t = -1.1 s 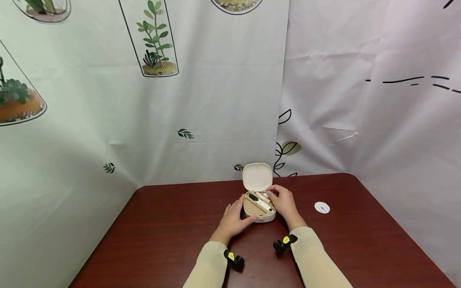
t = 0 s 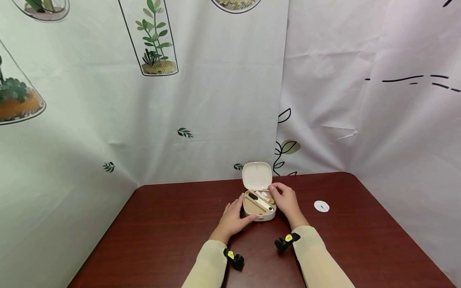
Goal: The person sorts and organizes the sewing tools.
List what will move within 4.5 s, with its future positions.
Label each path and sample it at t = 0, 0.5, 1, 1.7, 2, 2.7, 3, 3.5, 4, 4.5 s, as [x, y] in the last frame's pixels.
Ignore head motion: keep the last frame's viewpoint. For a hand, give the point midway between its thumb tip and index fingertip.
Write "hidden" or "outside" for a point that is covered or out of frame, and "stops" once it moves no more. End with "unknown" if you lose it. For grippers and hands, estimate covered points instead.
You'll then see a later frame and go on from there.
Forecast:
small round white disc: [322, 206] [321, 206] [321, 206] [318, 204] [306, 199] [275, 195] [264, 199] [256, 203] [253, 205] [251, 207]
right hand: [268, 188] [301, 187] [319, 205] [316, 207] [303, 202] [272, 199] [260, 201] [252, 206] [248, 207] [247, 207]

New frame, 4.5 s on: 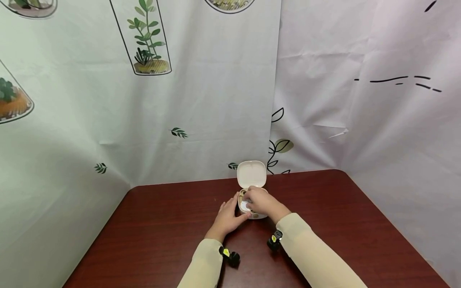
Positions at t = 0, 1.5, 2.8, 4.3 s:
white hinged sewing box lid: [251, 174] [251, 174] [250, 179] [249, 193]
right hand: [242, 205] [263, 164] [258, 173] [255, 192]

